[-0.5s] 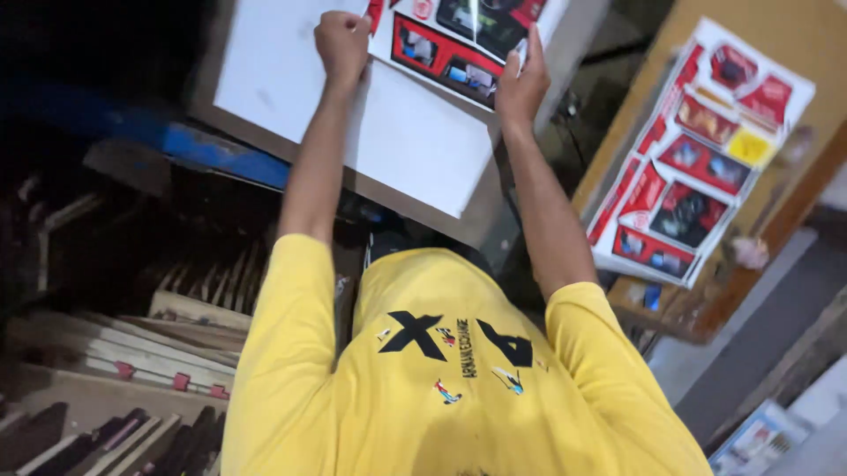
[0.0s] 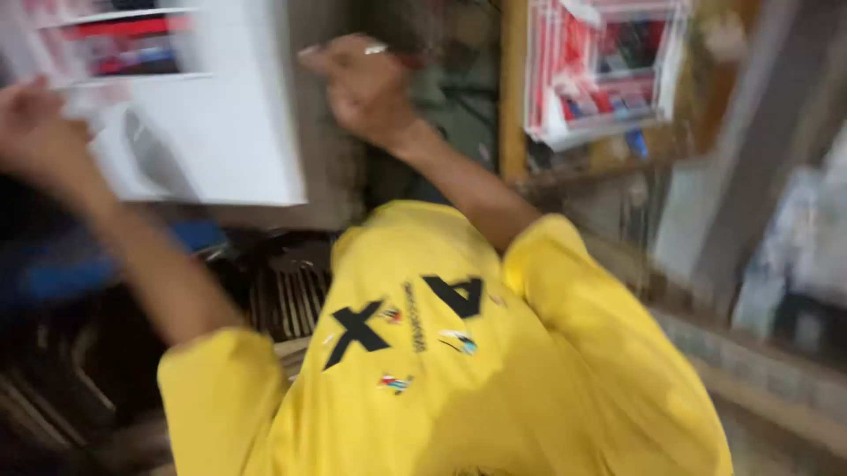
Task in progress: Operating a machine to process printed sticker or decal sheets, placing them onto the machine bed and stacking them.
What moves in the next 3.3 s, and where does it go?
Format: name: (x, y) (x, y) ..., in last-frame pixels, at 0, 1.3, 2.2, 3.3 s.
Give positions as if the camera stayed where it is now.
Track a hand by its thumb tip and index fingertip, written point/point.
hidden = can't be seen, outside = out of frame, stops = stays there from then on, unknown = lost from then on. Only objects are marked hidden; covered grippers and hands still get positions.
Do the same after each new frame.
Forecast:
red and white printed sticker sheet: (606, 46) (661, 127) (218, 72) hidden
red and white printed sticker sheet: hidden hidden (619, 17) (573, 125)
left hand: (125, 88)/(108, 93) (562, 89)/(554, 80) unknown
right hand: (343, 78)/(319, 57) (574, 117)/(570, 115) (335, 52)/(328, 6) (620, 164)/(613, 168)

